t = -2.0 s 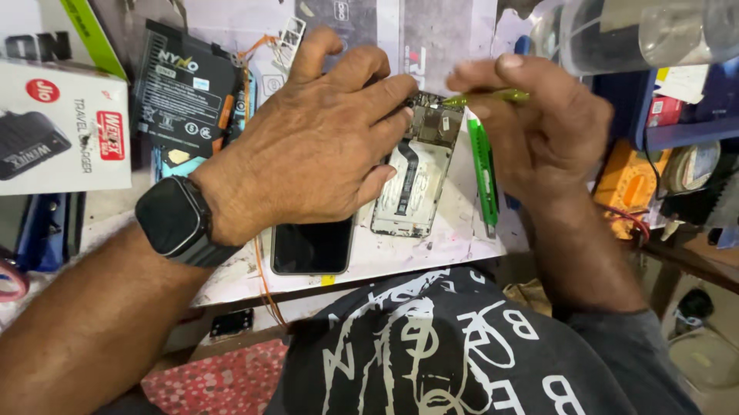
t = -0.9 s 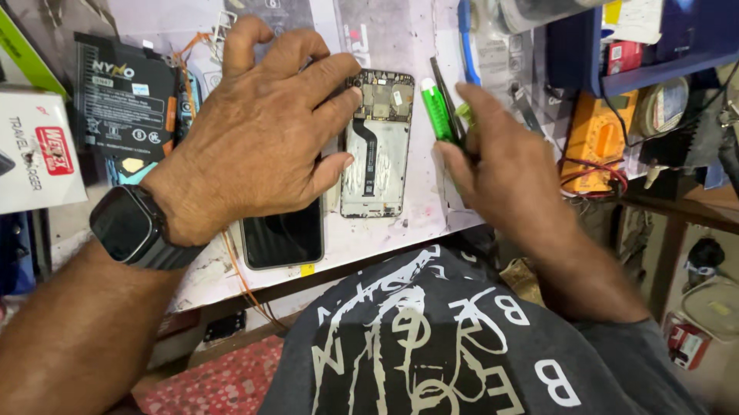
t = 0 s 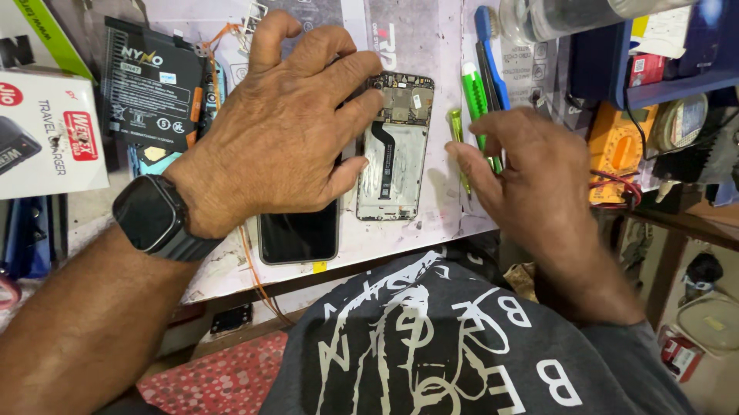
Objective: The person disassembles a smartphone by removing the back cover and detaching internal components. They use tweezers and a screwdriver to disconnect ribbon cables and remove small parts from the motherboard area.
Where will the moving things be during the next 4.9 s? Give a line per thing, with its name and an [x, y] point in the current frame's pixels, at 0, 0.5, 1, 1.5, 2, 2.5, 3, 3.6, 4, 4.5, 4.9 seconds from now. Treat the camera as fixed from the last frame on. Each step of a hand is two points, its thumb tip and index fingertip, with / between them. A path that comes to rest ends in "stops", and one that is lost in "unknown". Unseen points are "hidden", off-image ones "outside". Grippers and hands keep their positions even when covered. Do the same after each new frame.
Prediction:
opened smartphone chassis: [395, 148] [393, 140] [402, 141] [415, 126] [416, 104] [391, 50] [430, 48] [398, 51] [394, 49] [394, 20] [400, 38]
yellow-green screwdriver: [461, 156] [461, 156] [461, 156] [461, 156] [461, 156] [449, 147] [514, 149] [467, 171] [462, 166] stops
black tweezers: [488, 86] [488, 86] [488, 86] [488, 86] [488, 86] [488, 86] [488, 86] [488, 86] [488, 86] [532, 99] [508, 106]
left hand: [363, 166]/[373, 99] [359, 227]/[351, 172] [360, 209]/[352, 179] [395, 151]/[359, 82] [404, 113]/outside [385, 60]/outside [405, 57]/outside [383, 57]/outside [386, 50]/outside [379, 34]/outside [389, 54]/outside
right hand: [449, 147]/[472, 131] [417, 104]/[417, 59] [408, 110]/[429, 64] [438, 99]/[449, 44] [469, 77]/[490, 8] [440, 178]/[450, 121] [511, 166]/[543, 103] [465, 187]/[476, 135] [510, 135]/[522, 110] [523, 137]/[532, 115] [497, 136]/[515, 97]

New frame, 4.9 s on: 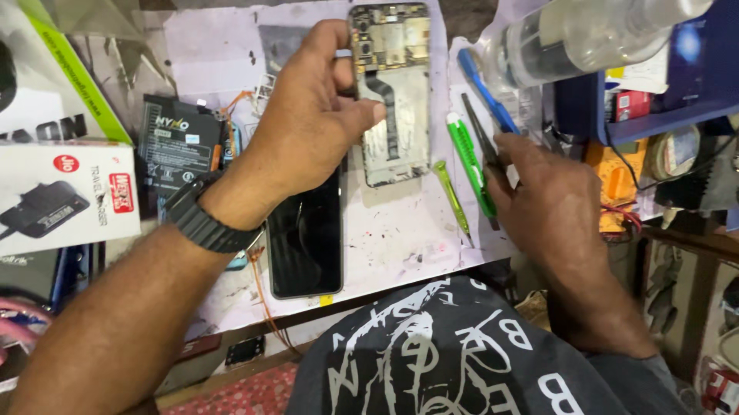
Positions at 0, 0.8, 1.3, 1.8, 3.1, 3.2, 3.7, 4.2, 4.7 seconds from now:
opened smartphone chassis: [391, 95] [399, 104] [398, 110] [396, 112] [403, 88] [400, 87] [395, 75] [391, 79] [396, 70]
black tweezers: [485, 144] [472, 106] stops
left hand: [384, 106]/[383, 40] [386, 102]/[377, 71] [380, 108]/[376, 78] [380, 110]/[356, 92] [386, 100]/[382, 39] [386, 98]/[381, 38] [424, 138]/[371, 23] [420, 148]/[365, 18] [423, 160]/outside
right hand: [487, 169]/[499, 136] [467, 194]/[473, 174] [435, 184]/[435, 169] [444, 183]/[440, 181] [443, 182]/[454, 142] [446, 181]/[455, 141] [425, 181]/[443, 132] [419, 184]/[441, 134] [428, 180]/[454, 129]

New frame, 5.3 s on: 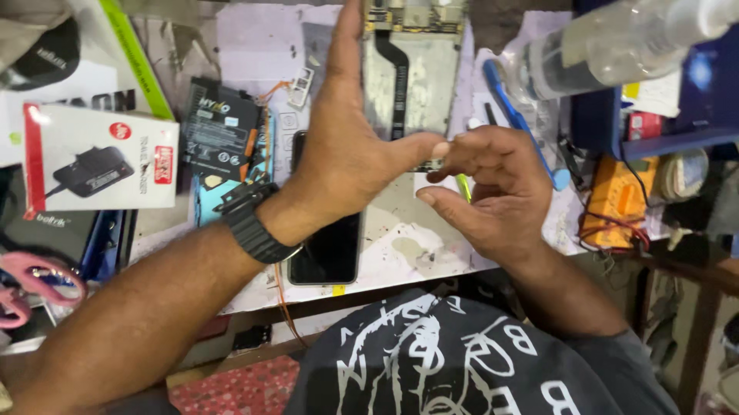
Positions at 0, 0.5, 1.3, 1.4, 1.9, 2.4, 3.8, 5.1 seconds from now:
opened smartphone chassis: [412, 69] [413, 74] [408, 71] [408, 73] [408, 71] [419, 80] [415, 187] [398, 175]
yellow-green screwdriver: [464, 187] [464, 187] [464, 187] [464, 187] [464, 187] [464, 187] hidden [497, 214]
left hand: [442, 140]/outside [434, 142]/[354, 6] [437, 146]/[351, 3] [436, 147]/[356, 1] [438, 150]/outside [440, 156]/[368, 11] unknown
right hand: [430, 191]/[469, 137] [434, 176]/[469, 148] [443, 177]/[453, 161] [446, 178]/[453, 162] [450, 176]/[454, 154] [463, 164]/[463, 132] [439, 211]/[450, 148] [496, 216]/[493, 169]

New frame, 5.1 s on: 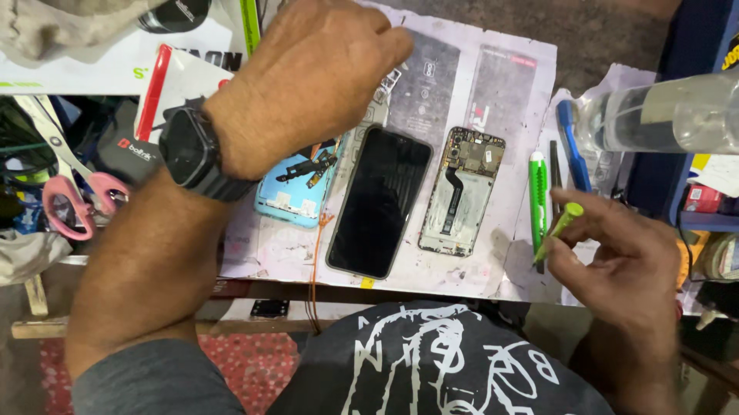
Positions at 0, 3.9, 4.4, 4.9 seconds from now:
yellow-green screwdriver: [557, 232] [498, 240] stops
small circuit board: hidden hidden [308, 158] [341, 124]
right hand: [547, 242]/[555, 194] [319, 195]/[301, 187] [316, 184]/[307, 171] [351, 119]/[349, 128]

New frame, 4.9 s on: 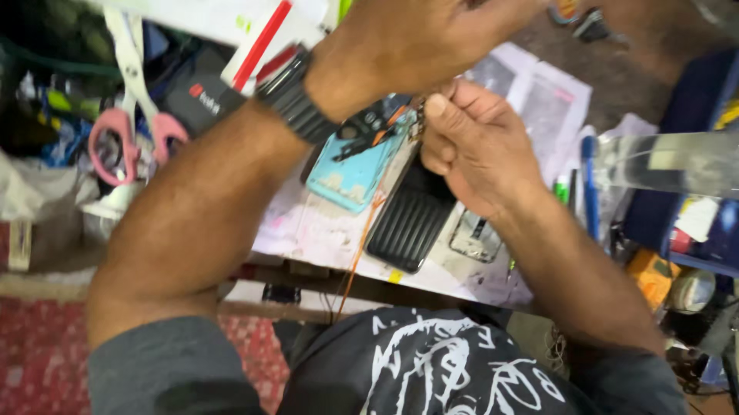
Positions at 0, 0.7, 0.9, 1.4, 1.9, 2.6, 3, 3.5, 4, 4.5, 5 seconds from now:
small circuit board: [425, 106] [576, 78] [578, 89] [588, 123] [586, 168] [559, 178] [558, 179] [522, 271] [513, 276] [492, 256] [491, 256]
left hand: [525, 13]/[528, 5] [562, 90]/[579, 45] [564, 87]/[589, 48] [583, 120]/[611, 75] [559, 151]/[585, 132] [534, 162]/[561, 143] [538, 162]/[567, 143] [521, 164]/[517, 160] [513, 172]/[506, 160] [521, 202]/[546, 182] [508, 210]/[542, 192]
right hand: [438, 103]/[431, 112] [599, 71]/[576, 71] [608, 77]/[583, 77] [589, 153]/[586, 134] [566, 182]/[663, 157] [549, 190]/[627, 157] [548, 188]/[586, 172] [531, 284]/[545, 270] [519, 287]/[534, 270] [500, 273]/[517, 250] [499, 274]/[516, 251]

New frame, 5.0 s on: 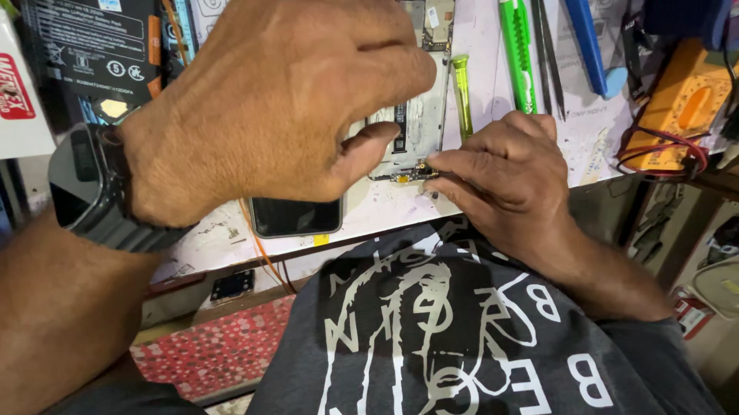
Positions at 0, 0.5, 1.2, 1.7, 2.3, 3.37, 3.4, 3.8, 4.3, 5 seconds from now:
small circuit board: [409, 175] [412, 173] [449, 159] [440, 164] [415, 167] hidden hidden hidden hidden [413, 171]
left hand: [383, 128]/[411, 86] [388, 151]/[401, 122] [435, 173]/[426, 154] [425, 168]/[411, 157] [407, 150]/[391, 153] [401, 174]/[385, 172] [401, 175]/[385, 172] [403, 177]/[386, 174] [405, 174]/[387, 171] [388, 158]/[373, 151]
right hand: [428, 190]/[435, 159] [429, 189]/[436, 158] [439, 176]/[453, 143] [428, 181]/[443, 151] [425, 190]/[435, 171] [466, 169]/[477, 145] [466, 169]/[477, 145] [454, 169]/[464, 148] [458, 169]/[465, 152] [428, 201]/[433, 179]

